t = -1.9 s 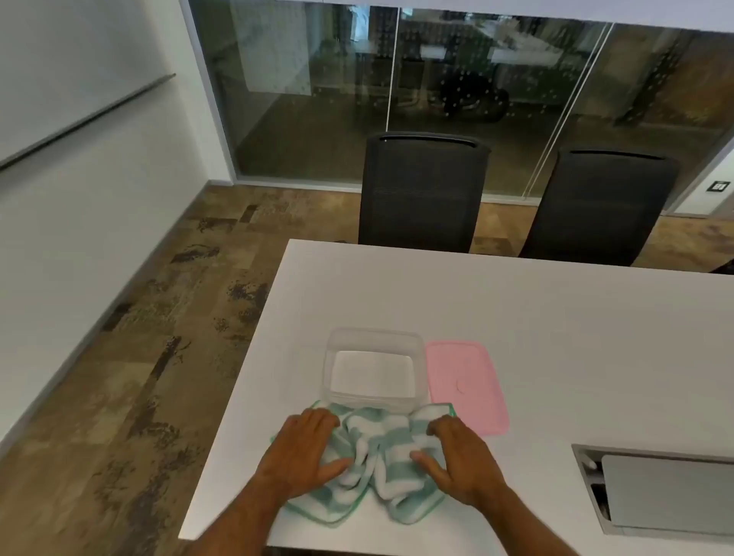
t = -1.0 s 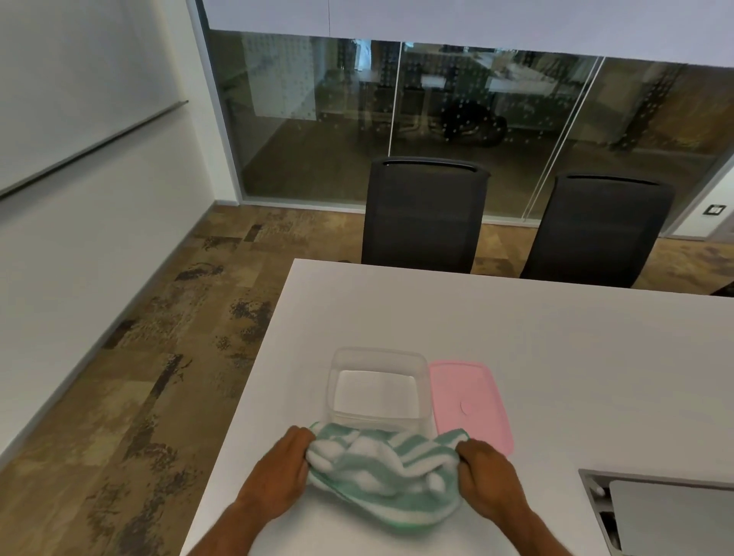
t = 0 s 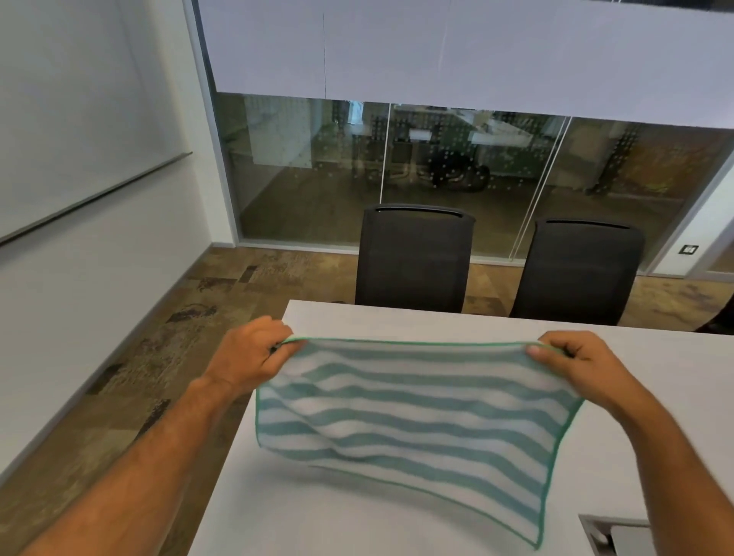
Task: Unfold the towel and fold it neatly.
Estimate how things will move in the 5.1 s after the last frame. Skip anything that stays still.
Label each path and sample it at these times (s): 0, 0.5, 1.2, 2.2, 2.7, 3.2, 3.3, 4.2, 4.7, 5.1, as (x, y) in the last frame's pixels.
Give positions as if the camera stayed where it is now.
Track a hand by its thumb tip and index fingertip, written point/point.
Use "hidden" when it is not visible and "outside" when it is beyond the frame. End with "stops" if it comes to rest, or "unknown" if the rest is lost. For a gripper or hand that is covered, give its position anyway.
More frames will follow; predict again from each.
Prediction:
green and white striped towel: (419, 415) (409, 374) (408, 407) (398, 405) (386, 408) (397, 404) (403, 401) (404, 367) (410, 359) (404, 374)
left hand: (301, 334)/(285, 351) (330, 281)/(328, 278) (320, 310)/(338, 321) (398, 315)/(400, 303) (399, 305)/(389, 293) (402, 312)/(396, 300) (392, 321)/(392, 307) (347, 307)/(338, 301) (348, 285)/(338, 272) (347, 280)/(335, 270)
right hand: (527, 347)/(532, 367) (521, 287)/(523, 280) (532, 318)/(502, 330) (413, 329)/(417, 308) (399, 339)/(411, 319) (431, 316)/(437, 309) (442, 312)/(440, 309) (503, 319)/(483, 322) (492, 319)/(488, 317) (484, 317)/(487, 317)

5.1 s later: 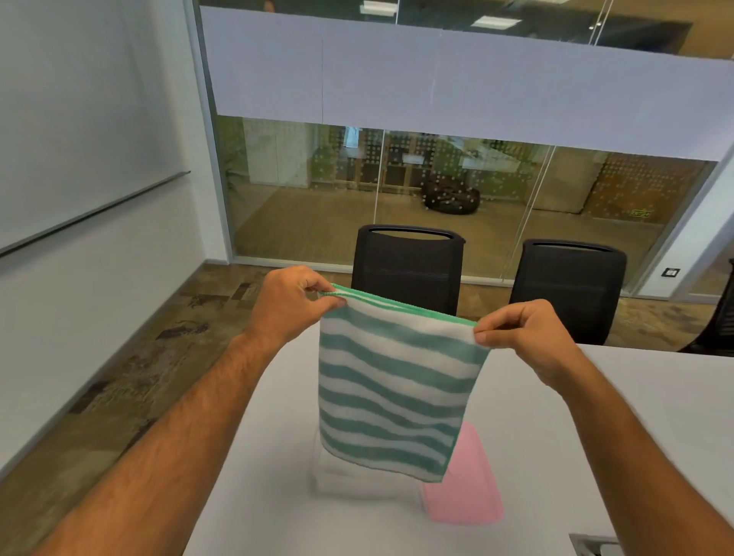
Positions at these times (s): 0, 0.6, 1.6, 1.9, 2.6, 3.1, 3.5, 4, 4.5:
green and white striped towel: (396, 386) (393, 377) (396, 372) (398, 407) (397, 408) (396, 402) (396, 407) (397, 395) (396, 396)
left hand: (342, 296)/(331, 286) (333, 294)/(316, 269) (341, 334)/(345, 323) (344, 348)/(348, 332) (339, 360)/(348, 348) (339, 364)/(343, 350) (340, 375)/(341, 349) (345, 357)/(340, 347) (353, 327)/(355, 326)
right hand: (471, 332)/(473, 332) (475, 319)/(477, 317) (465, 358)/(453, 330) (468, 357)/(455, 342) (468, 371)/(457, 361) (458, 390)/(452, 363) (455, 383)/(452, 366) (455, 373)/(460, 368) (464, 372)/(458, 371)

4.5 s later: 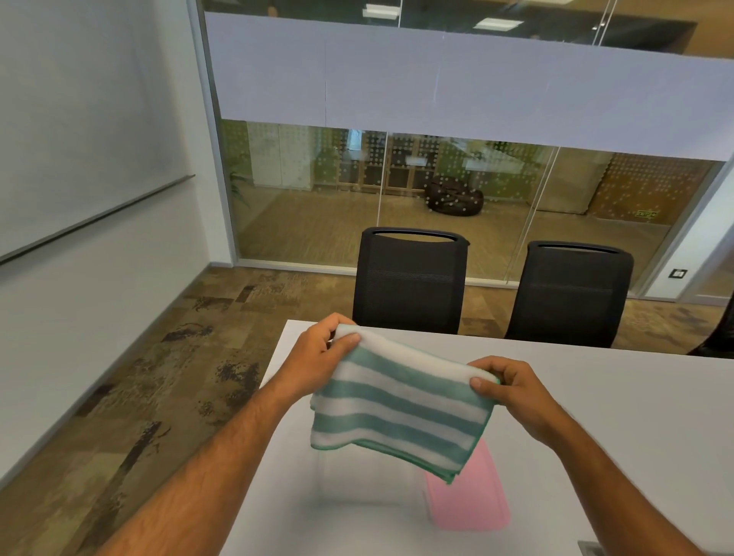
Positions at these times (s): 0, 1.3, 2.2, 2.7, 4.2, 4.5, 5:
green and white striped towel: (401, 401) (383, 421) (386, 412) (373, 410) (395, 410) (395, 410) (395, 401)
left hand: (357, 332)/(359, 331) (363, 374)/(375, 361) (368, 351)/(357, 345) (355, 327)/(338, 317) (348, 391)/(369, 374) (343, 388)/(364, 386) (361, 378)/(369, 374)
right hand: (469, 377)/(463, 376) (419, 373)/(417, 363) (437, 359)/(439, 340) (404, 402)/(399, 385) (435, 386)/(421, 383) (444, 389)/(430, 390) (431, 374)/(430, 379)

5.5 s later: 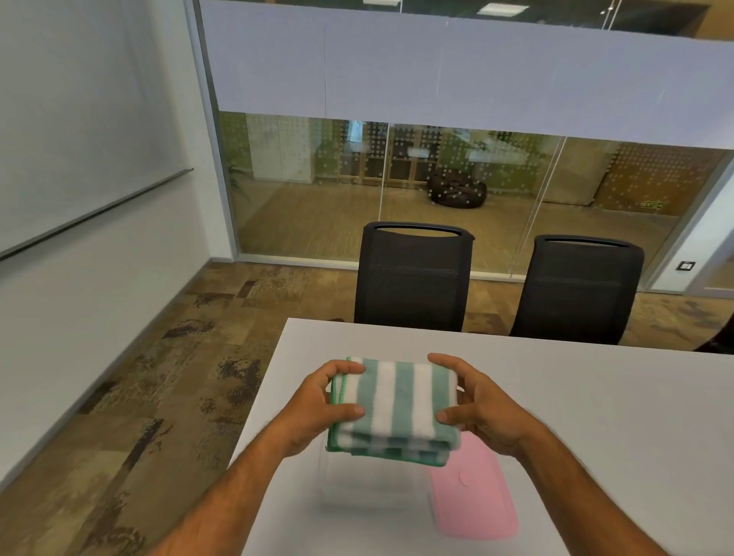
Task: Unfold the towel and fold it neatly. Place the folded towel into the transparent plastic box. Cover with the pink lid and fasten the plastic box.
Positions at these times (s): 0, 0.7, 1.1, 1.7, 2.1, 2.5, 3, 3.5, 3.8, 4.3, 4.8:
green and white striped towel: (395, 410) (376, 435) (374, 457) stops
pink plastic lid: (473, 485) (473, 485) (473, 485) (473, 485) (473, 485) (473, 485) (466, 474) (483, 486) (494, 463) (488, 428) (418, 422)
left hand: (366, 411)/(365, 375) (350, 440)/(355, 421) (344, 450)/(353, 448) (372, 448)/(353, 452) (385, 427)/(370, 413) (472, 447)/(445, 429) (501, 494)/(440, 486) (504, 527)/(462, 500) (484, 504)/(467, 460) (453, 458)/(464, 430) (366, 444)/(389, 414)
right hand: (436, 421)/(428, 365) (413, 438)/(420, 425) (414, 453)/(403, 442) (403, 458)/(399, 455) (437, 424)/(435, 416) (502, 473)/(507, 464) (499, 507)/(506, 498) (527, 529)/(519, 523) (541, 529)/(535, 505) (486, 468)/(484, 457) (464, 424)/(458, 419)

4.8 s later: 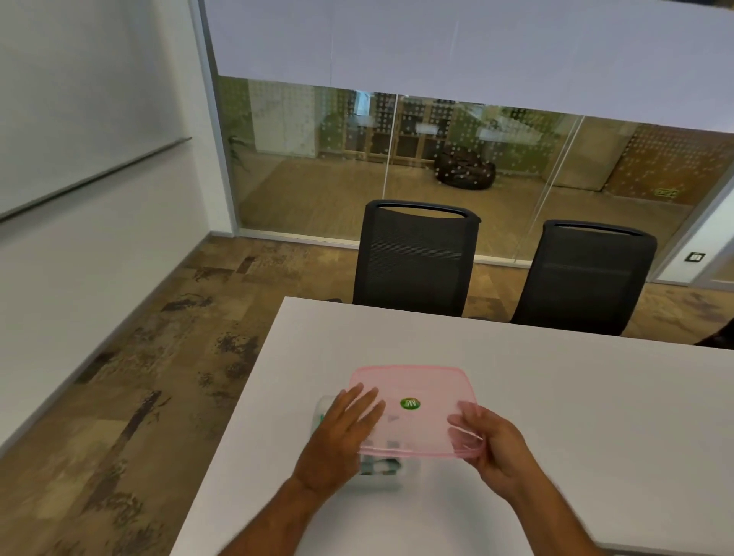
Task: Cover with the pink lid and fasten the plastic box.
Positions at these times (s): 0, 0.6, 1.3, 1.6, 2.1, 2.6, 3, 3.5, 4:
pink plastic lid: (413, 409) (370, 427) (364, 434) stops
left hand: (358, 431)/(382, 402) (326, 427)/(315, 412) (323, 432)/(313, 420) (324, 435)/(310, 420) (326, 437)/(311, 418) (329, 438)/(317, 395) (329, 438)/(318, 395) (329, 439)/(319, 397) (329, 434)/(315, 405)
right hand: (460, 415)/(454, 409) (414, 434)/(419, 421) (413, 439)/(408, 446) (407, 443)/(407, 440) (407, 450)/(410, 450) (409, 410)/(409, 423) (408, 405)/(409, 416) (409, 408)/(410, 422) (406, 456)/(423, 439)

